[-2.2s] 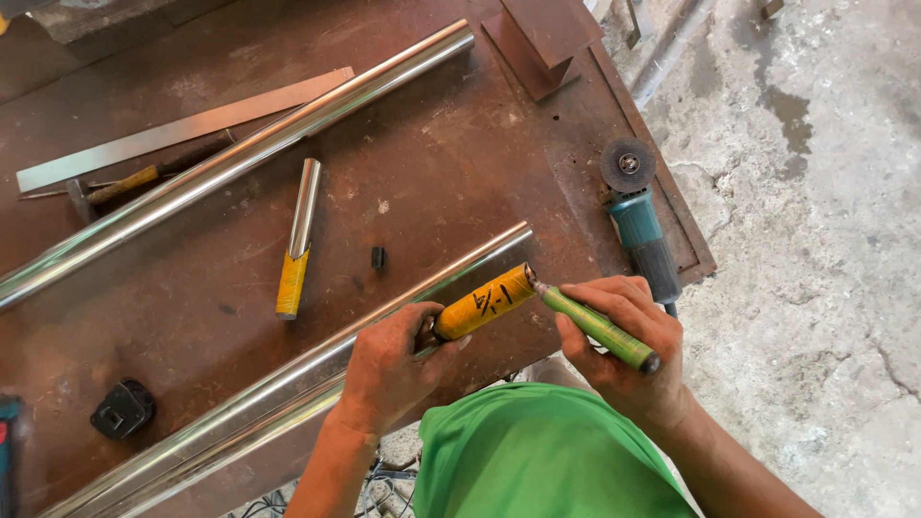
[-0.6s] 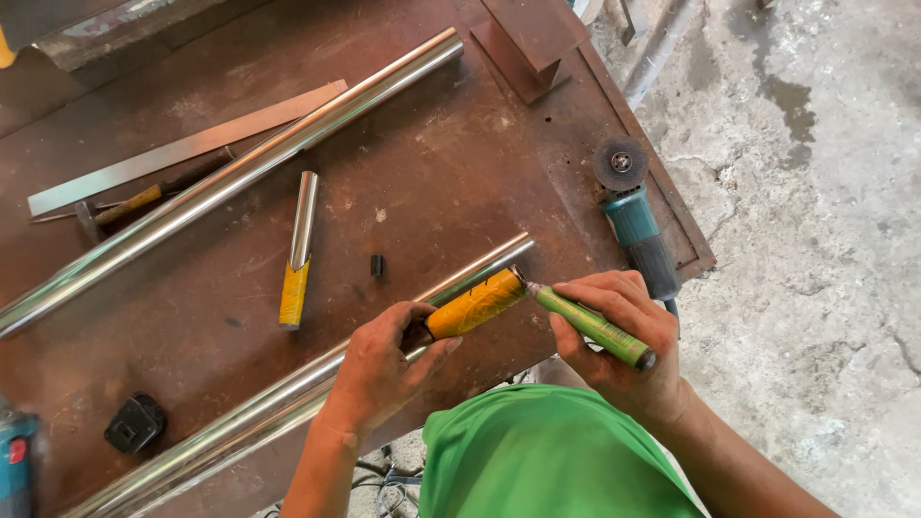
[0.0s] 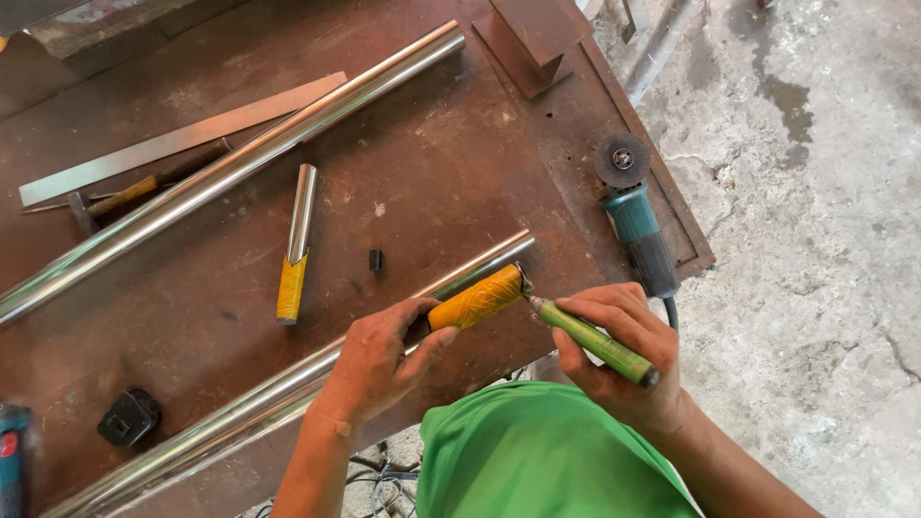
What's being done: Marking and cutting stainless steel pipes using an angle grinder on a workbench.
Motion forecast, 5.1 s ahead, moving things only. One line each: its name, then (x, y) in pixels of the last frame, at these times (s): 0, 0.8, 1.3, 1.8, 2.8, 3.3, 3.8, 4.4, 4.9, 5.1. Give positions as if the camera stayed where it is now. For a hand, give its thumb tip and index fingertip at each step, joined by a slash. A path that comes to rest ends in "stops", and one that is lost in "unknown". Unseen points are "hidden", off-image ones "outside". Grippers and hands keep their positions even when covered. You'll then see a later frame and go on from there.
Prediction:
green marker pen: (594, 341) (592, 341) (588, 333) (590, 338) (602, 328) (601, 322) (597, 326) (556, 290) (514, 292) (524, 279)
long stainless steel pipe: (259, 424) (261, 423) (260, 423) (260, 421) (262, 418) (262, 418) (262, 420) (259, 418) (275, 409) (263, 408)
left hand: (452, 337)/(438, 307) (450, 348)/(433, 311) (451, 348)/(434, 310) (448, 339)/(432, 309) (449, 339)/(434, 310) (448, 344)/(429, 310) (445, 337)/(432, 314) (434, 353)/(428, 306) (442, 332)/(427, 298) (455, 327)/(431, 272)
right hand: (559, 342)/(561, 310) (556, 320)/(558, 307) (548, 313)/(555, 296) (551, 320)/(553, 305) (560, 317)/(565, 301) (559, 313)/(564, 295) (558, 316)/(560, 297) (523, 320)/(526, 261) (460, 304)/(470, 277) (480, 290)/(494, 264)

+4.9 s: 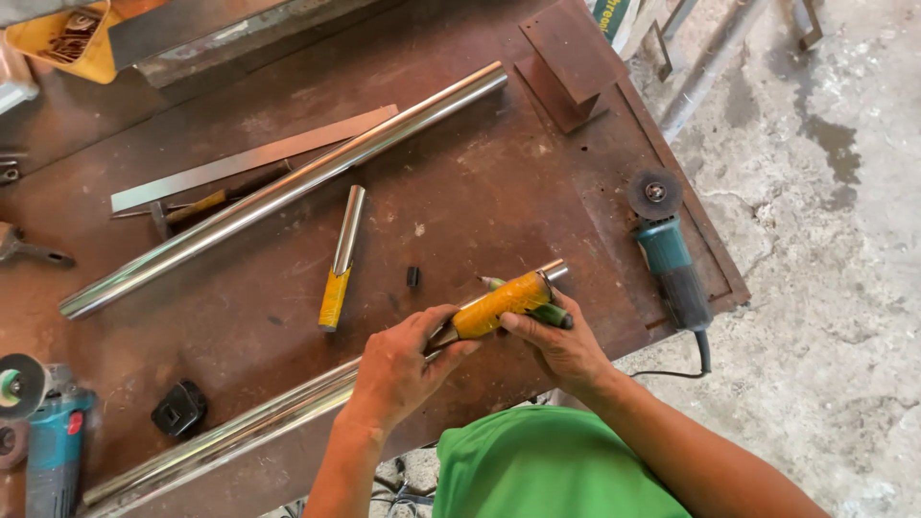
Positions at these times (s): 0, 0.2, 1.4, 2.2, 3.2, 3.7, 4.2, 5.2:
green marker pen: (541, 309) (553, 296) (517, 225) (568, 168) (525, 276) (540, 277) (489, 260) (398, 183)
black marker cap: (413, 276) (413, 276) (413, 276) (413, 276) (447, 284) (482, 302) (455, 282) (370, 202)
yellow pipe template sleeve: (501, 305) (511, 292) (522, 252) (546, 209) (460, 124) stops
long stainless steel pipe: (314, 407) (304, 405) (296, 403) (304, 392) (412, 429) (412, 429) (334, 431) (485, 357)
dark teal angle grinder with cutting disc: (666, 252) (666, 252) (666, 252) (666, 252) (666, 252) (666, 252) (666, 252) outside
left hand: (470, 345)/(458, 312) (483, 341)/(462, 288) (472, 315)/(439, 297) (475, 310)/(443, 298) (454, 290)/(446, 277) (485, 312)/(480, 296) (460, 292)/(445, 272) (581, 321)/(583, 292)
right hand: (488, 318)/(499, 294) (508, 306)/(523, 282) (522, 230)/(524, 228) (509, 167)/(545, 154) (498, 269)/(498, 268) (504, 271)/(507, 282) (530, 278)/(541, 284) (854, 258)/(862, 249)

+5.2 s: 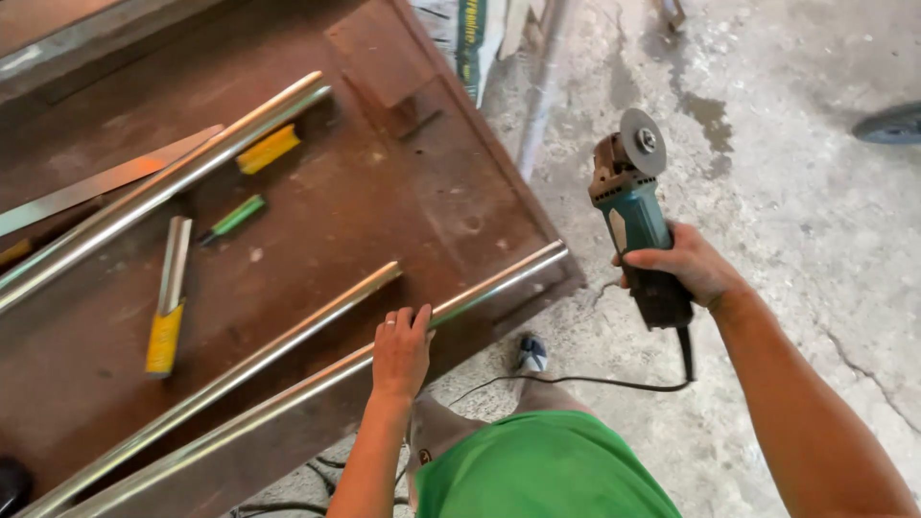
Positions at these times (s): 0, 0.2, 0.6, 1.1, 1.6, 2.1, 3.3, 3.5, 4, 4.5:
long stainless steel pipe: (302, 391) (356, 367) (403, 349) (401, 345) (385, 335) (385, 340) stops
dark teal angle grinder with cutting disc: (638, 224) (758, 213) (786, 234) (743, 223) (721, 219) (709, 215) (691, 207) stops
left hand: (430, 336)/(425, 308) (474, 320)/(461, 285) (698, 343)/(679, 321) (527, 286)/(506, 254) (515, 281)/(504, 254) (520, 277)/(490, 276) stops
right hand: (611, 264)/(626, 252) (699, 251)/(718, 227) (736, 259)/(718, 251) (691, 257)/(722, 234) (690, 255)/(715, 215) (691, 256)/(703, 205) (686, 247)/(684, 196) stops

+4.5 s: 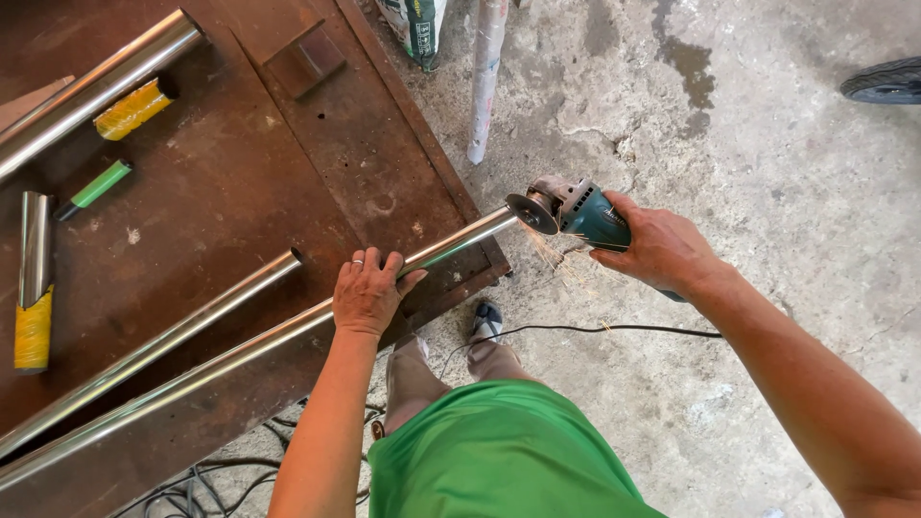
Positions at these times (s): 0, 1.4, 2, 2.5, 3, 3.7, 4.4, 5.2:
left hand: (423, 271)/(390, 267) (425, 271)/(392, 264) (425, 273)/(392, 264) (425, 273)/(392, 264) (426, 272)/(392, 263) (423, 267)/(392, 258) (451, 251)/(422, 234) (450, 253)/(424, 235)

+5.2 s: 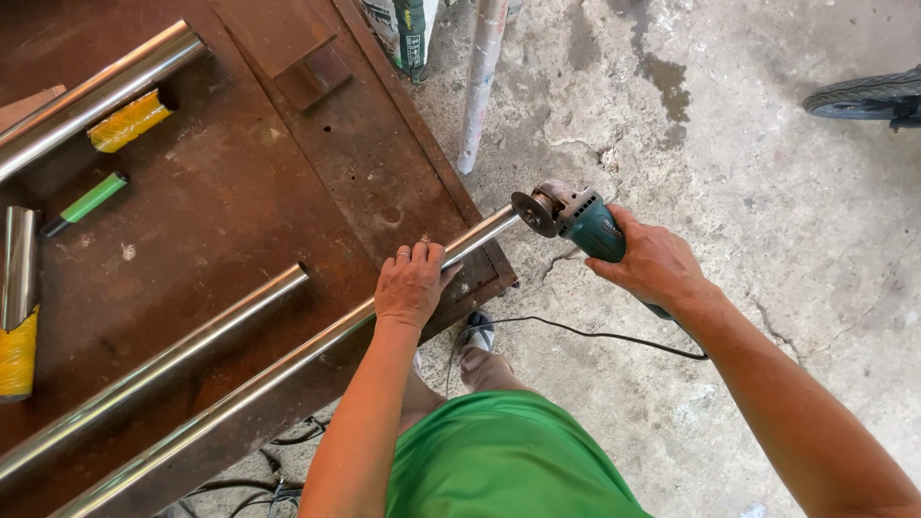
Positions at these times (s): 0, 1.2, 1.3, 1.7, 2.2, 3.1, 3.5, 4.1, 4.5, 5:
long stainless steel pipe: (269, 376) (275, 375) (274, 375) (275, 374) (278, 376) (288, 376) stops
right hand: (588, 264)/(606, 213) (578, 268)/(608, 223) (576, 269)/(605, 224) (578, 267)/(607, 222) (576, 269)/(606, 224) (569, 270)/(603, 232) (567, 271)/(603, 234) (568, 266)/(603, 230) (564, 259)/(600, 222) (567, 269)/(601, 232)

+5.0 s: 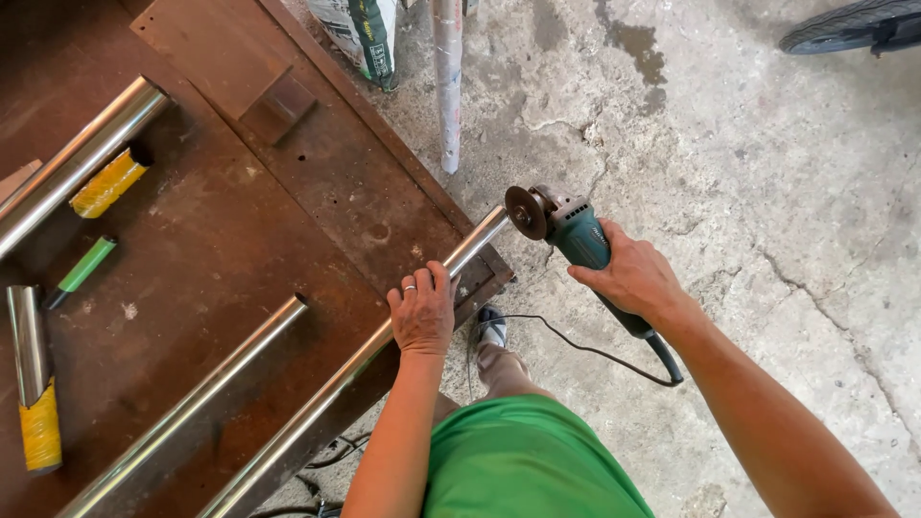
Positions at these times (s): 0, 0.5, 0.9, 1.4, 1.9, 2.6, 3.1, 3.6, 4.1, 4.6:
long stainless steel pipe: (304, 417) (304, 418) (304, 417) (291, 413) (276, 400) (276, 401) (274, 402) (275, 397) (279, 407) (280, 404)
dark teal angle grinder with cutting disc: (581, 240) (578, 235) (575, 232) (587, 226) (596, 224) (591, 220) (591, 222) (595, 224) (583, 228) (581, 225)
right hand: (562, 270)/(591, 227) (558, 265)/(587, 221) (559, 262)/(586, 221) (573, 256)/(600, 207) (597, 258)/(603, 203) (600, 254)/(598, 199) (594, 256)/(597, 200) (597, 262)/(605, 206) (578, 264)/(595, 214) (576, 260)/(592, 210)

